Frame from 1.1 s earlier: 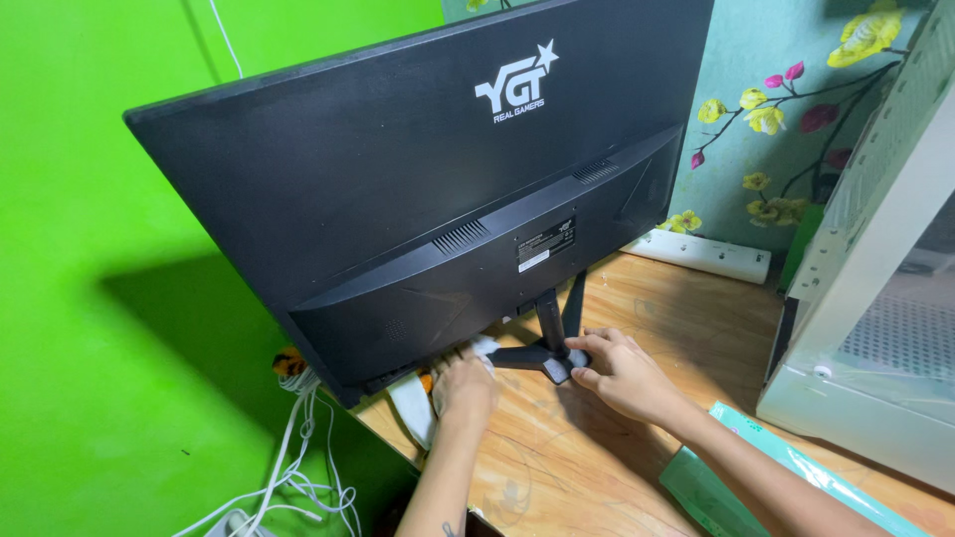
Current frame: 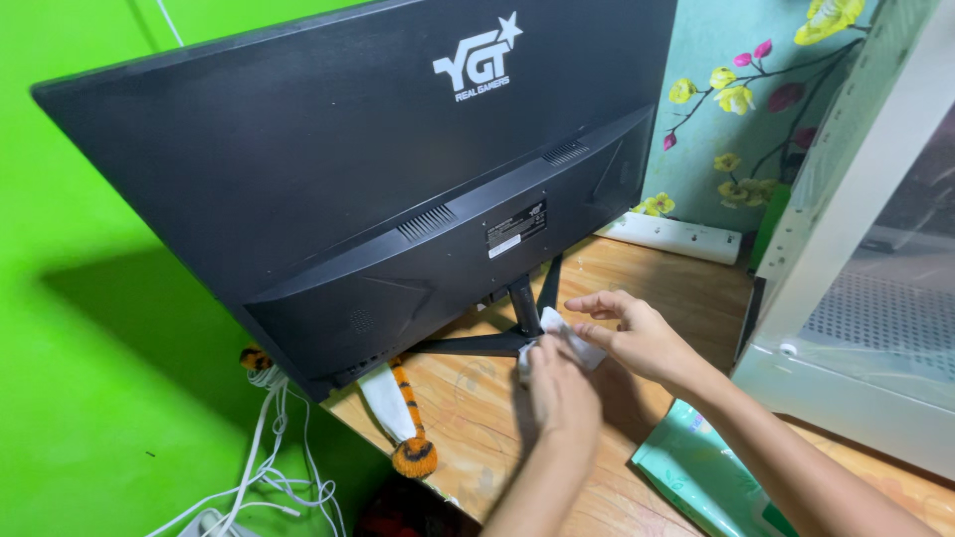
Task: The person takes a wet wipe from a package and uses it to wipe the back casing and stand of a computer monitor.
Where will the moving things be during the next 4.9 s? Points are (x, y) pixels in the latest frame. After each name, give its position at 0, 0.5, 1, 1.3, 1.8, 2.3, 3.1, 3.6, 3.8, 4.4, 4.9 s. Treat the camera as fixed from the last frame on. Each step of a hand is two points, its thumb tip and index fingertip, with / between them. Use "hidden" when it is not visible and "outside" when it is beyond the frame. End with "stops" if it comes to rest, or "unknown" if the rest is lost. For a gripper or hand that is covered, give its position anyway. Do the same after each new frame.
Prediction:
white wet wipe: (564, 343) (550, 354) (549, 351) (567, 339) (459, 364) (548, 408) (519, 320) (555, 348) (620, 272) (537, 351) (560, 329)
left hand: (573, 390)/(554, 368) (545, 386)/(540, 374) (548, 378)/(545, 364) (567, 358)/(575, 341) (458, 370)/(457, 341) (532, 410)/(530, 389) (530, 362)/(511, 330) (531, 390)/(543, 375) (501, 383)/(504, 369) (506, 378)/(508, 365) (481, 392)/(484, 377)
right hand: (577, 329)/(573, 310) (617, 335)/(607, 314) (624, 344)/(612, 324) (631, 339)/(618, 322) (607, 337)/(595, 325) (567, 386)/(572, 383) (527, 318)/(549, 290) (581, 337)/(590, 332) (608, 274)/(631, 270) (544, 390)/(529, 364) (552, 374)/(546, 328)

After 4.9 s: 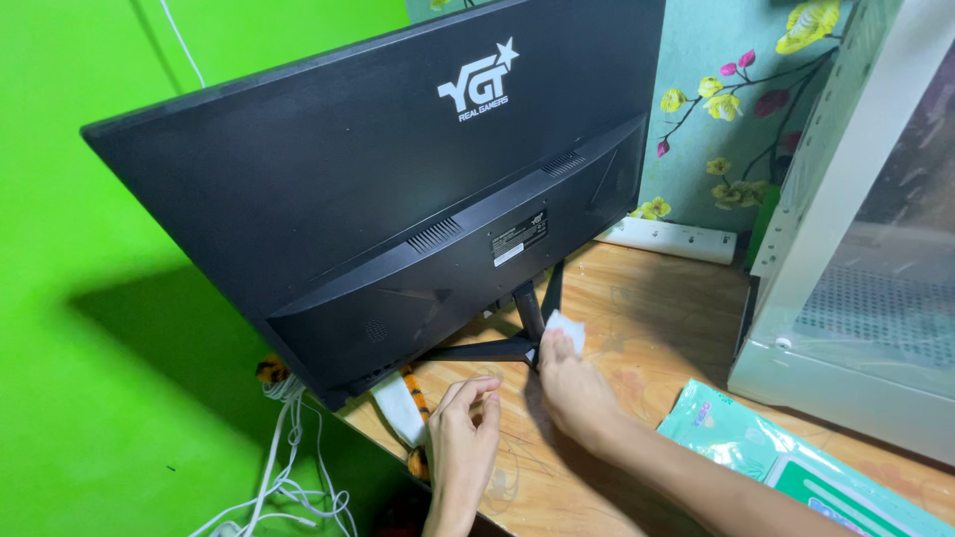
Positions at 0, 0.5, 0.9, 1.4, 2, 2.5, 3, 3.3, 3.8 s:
white wet wipe: (563, 334) (494, 344) (526, 312) (557, 281) (558, 288) (531, 379) (433, 278) (506, 296) (476, 279)
left hand: (490, 395)/(493, 381) (476, 403)/(471, 384) (454, 424)/(449, 403) (498, 413)/(497, 395) (520, 421)/(521, 403) (542, 411)/(533, 390) (444, 331)/(462, 296) (496, 323)/(523, 294) (498, 300)/(512, 278)
right hand: (556, 378)/(549, 333) (516, 392)/(490, 362) (615, 315)/(590, 300) (571, 308)/(556, 297) (570, 319)/(554, 297) (550, 359)/(535, 364) (568, 300)/(545, 301) (598, 316)/(576, 316) (614, 319)/(597, 326)

